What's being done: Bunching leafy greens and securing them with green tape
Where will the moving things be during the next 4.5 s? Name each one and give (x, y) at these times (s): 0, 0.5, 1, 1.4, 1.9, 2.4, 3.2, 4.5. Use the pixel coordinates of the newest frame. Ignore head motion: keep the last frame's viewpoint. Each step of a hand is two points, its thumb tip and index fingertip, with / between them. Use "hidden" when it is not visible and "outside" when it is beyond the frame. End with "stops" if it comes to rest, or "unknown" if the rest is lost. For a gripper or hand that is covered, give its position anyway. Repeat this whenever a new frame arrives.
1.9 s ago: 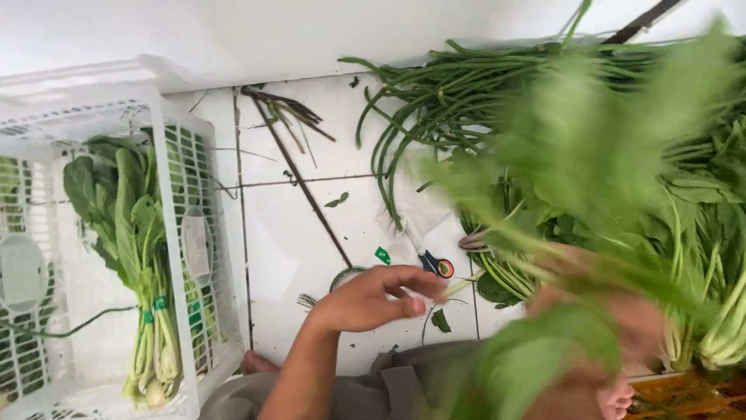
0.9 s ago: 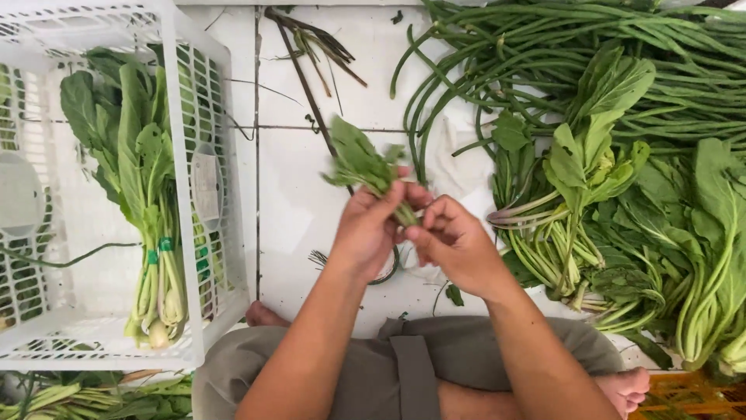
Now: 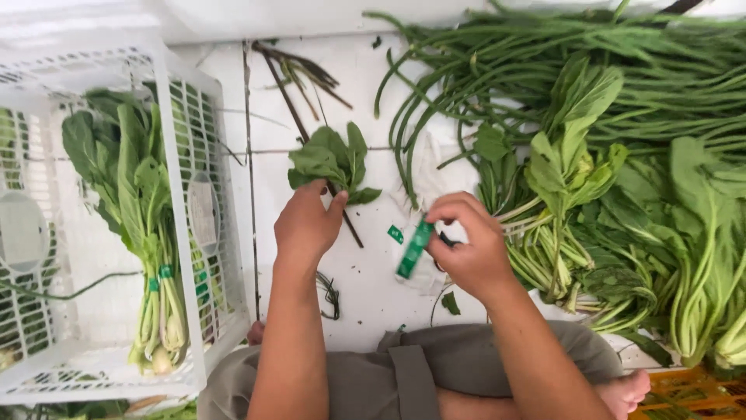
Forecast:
small bunch of leafy greens: (332, 163) (359, 169) stops
roll of green tape: (414, 249) (428, 214) (417, 193) (425, 199) (421, 201) (415, 213) (404, 240) (412, 230)
left hand: (343, 196)/(325, 189) (372, 200)/(378, 204) (422, 230)/(417, 226) (426, 237)/(426, 232) (420, 235)/(425, 228) (418, 239)/(404, 234) (404, 264)/(420, 215) (421, 243)/(418, 208)
right hand: (429, 228)/(424, 219) (445, 199)/(455, 183) (452, 199)/(465, 172) (428, 213)/(443, 192) (432, 198)/(435, 203) (458, 185)/(459, 194) (436, 207)/(434, 217) (443, 213)/(438, 221)

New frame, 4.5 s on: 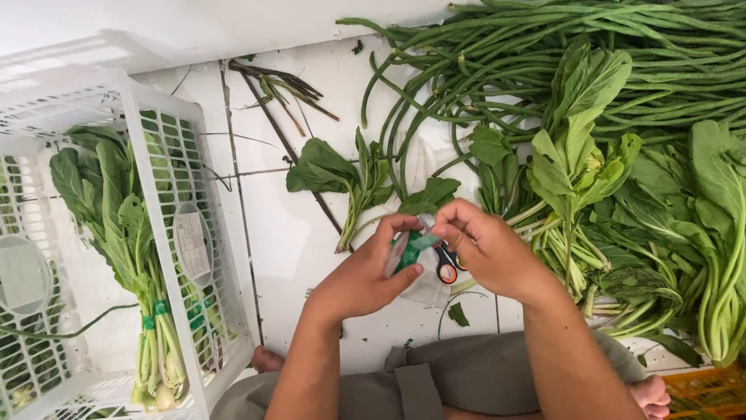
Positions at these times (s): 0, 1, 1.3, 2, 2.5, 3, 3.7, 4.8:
roll of green tape: (406, 251) (387, 238) (385, 225) (383, 231) (391, 243) (374, 224) (383, 230) (392, 260)
black and orange scissors: (446, 264) (439, 255) (443, 254) (443, 260) (437, 254) (446, 275) (435, 280) (435, 280)
cut strip of green tape: hidden hidden hidden hidden hidden (376, 213) (392, 220) (483, 214)
left hand: (416, 263)/(413, 223) (381, 215)/(385, 216) (363, 206)/(368, 208) (380, 221)/(381, 215) (392, 227)/(393, 220) (363, 207)/(379, 226) (381, 219)/(398, 237) (458, 284)/(463, 254)
right hand: (441, 226)/(436, 234) (450, 268)/(446, 245) (446, 272)/(448, 236) (456, 286)/(428, 242) (456, 275)/(419, 241) (457, 288)/(453, 273) (437, 254)/(427, 243) (491, 216)/(492, 219)

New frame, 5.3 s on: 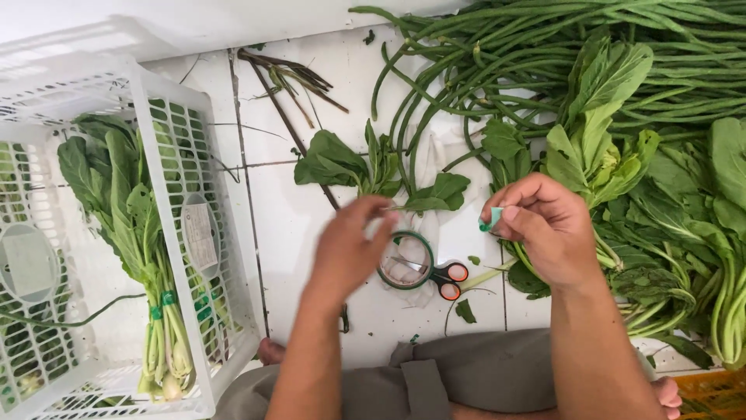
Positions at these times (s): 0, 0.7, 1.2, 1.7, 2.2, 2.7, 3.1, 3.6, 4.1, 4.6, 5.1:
small bunch of leafy greens: (362, 171) (362, 171) (362, 171) (363, 177) (253, 147) (382, 196) (385, 203) (373, 204) (373, 199) (384, 204) (388, 209)
cut strip of green tape: (491, 219) (457, 230) (456, 213) (472, 202) (480, 200) (463, 190) (435, 201) (421, 211) (422, 199) (441, 215) (447, 223)
left hand: (397, 225)/(391, 208) (451, 255)/(448, 237) (434, 239)/(429, 235) (370, 228)/(346, 212) (274, 177)/(283, 166) (413, 211)/(418, 200) (416, 209)/(416, 194) (406, 204)/(404, 192) (416, 215)/(402, 190) (428, 229)/(421, 205) (431, 233)/(426, 217)
right hand: (505, 210)/(506, 211) (470, 216)/(466, 218) (476, 204)/(474, 202) (495, 190)/(494, 188) (504, 186)/(503, 185) (479, 186)/(480, 185) (448, 200)/(448, 194) (432, 218)/(427, 218) (430, 229)/(418, 207) (456, 213)/(451, 185) (461, 205)/(453, 210)

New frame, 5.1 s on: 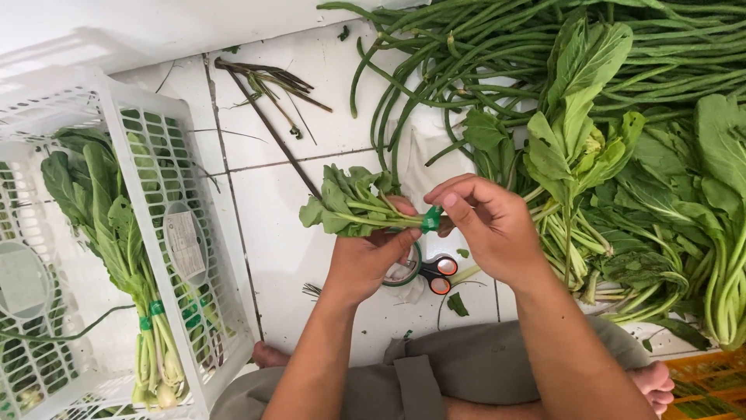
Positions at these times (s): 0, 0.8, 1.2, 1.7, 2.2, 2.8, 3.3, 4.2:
small bunch of leafy greens: (366, 208) (367, 216) (359, 224) (361, 229) (335, 218) (333, 232) (339, 227) (370, 171)
cut strip of green tape: (431, 218) (436, 225) (436, 231) (434, 228) (408, 227) (428, 233) (420, 225) (407, 213)
left hand: (415, 230)/(410, 213) (427, 242)/(414, 224) (428, 248)/(413, 235) (430, 249)/(409, 232) (413, 236)/(398, 234) (414, 246)/(409, 255) (405, 251)/(408, 263) (399, 215)/(393, 197)
right hand: (444, 200)/(437, 205) (447, 208)/(442, 210) (441, 216)/(439, 212) (434, 212)/(434, 211) (427, 224)/(424, 220) (432, 220)/(429, 218) (424, 230)/(417, 206) (406, 221)/(419, 203)

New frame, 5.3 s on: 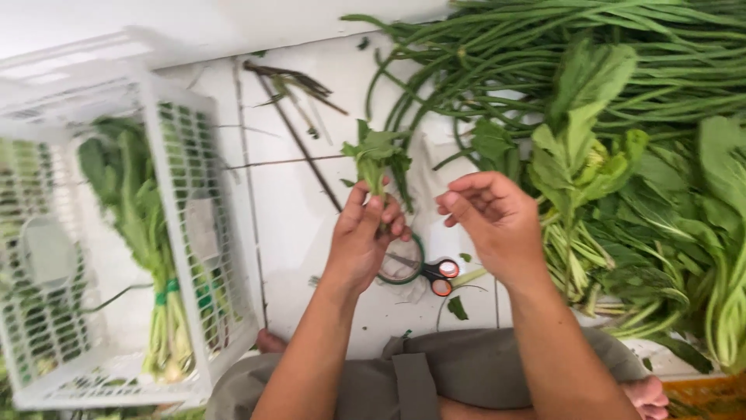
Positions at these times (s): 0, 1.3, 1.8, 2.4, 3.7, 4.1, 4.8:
small bunch of leafy greens: (377, 166) hidden (164, 233) stops
leafy greens with purplish stems: (562, 184) (562, 184) (546, 195) (548, 176) (447, 130) (265, 174) (285, 164)
green stalk with yellowed leaf: hidden hidden hidden hidden (420, 242) (437, 236) (619, 179)
left hand: (375, 195)/(385, 181) (253, 231)/(224, 209) (390, 207)/(378, 182) (380, 206)/(377, 185) (403, 219)/(426, 204) (318, 180)/(325, 176) (320, 184)/(331, 178)
right hand: (448, 198)/(453, 186) (523, 195)/(558, 141) (522, 199)/(549, 166) (496, 216)/(499, 198) (489, 214)/(501, 192) (426, 248)/(443, 193) (614, 155)/(725, 147)

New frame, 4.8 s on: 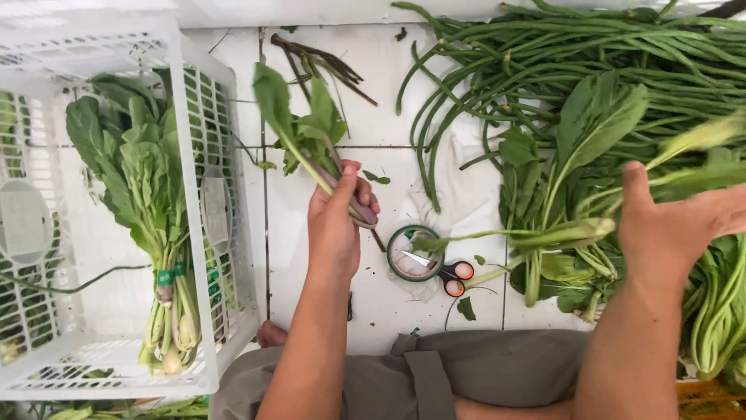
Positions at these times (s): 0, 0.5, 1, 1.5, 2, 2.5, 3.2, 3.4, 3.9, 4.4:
roll of green tape: (415, 253) (415, 253) (415, 253) (415, 253) (424, 264) (447, 248) (419, 199) (424, 205) (441, 214) (439, 224)
black and orange scissors: (446, 273) (446, 273) (451, 265) (478, 254) (519, 212) stops
leafy greens with purplish stems: (317, 146) (325, 141) (319, 146) (288, 149) (340, 149) (369, 154) stops
green stalk with yellowed leaf: (635, 192) (619, 200) stops
left hand: (346, 172)/(356, 166) (346, 165)/(366, 170) (304, 165)/(358, 156) (300, 162)/(332, 153) (373, 175)/(373, 183) (416, 237)/(418, 229) (397, 192)/(399, 207) (400, 187)/(404, 206) (452, 225)/(431, 169) (417, 192)/(429, 183)
right hand: (635, 169)/(745, 171) (445, 250)/(459, 217) (461, 278)/(459, 255) (491, 266)/(487, 242) (441, 256)/(444, 242) (456, 227)/(458, 219) (443, 246)/(439, 215) (446, 238)/(438, 225) (453, 245)/(442, 222) (448, 255)/(435, 224)

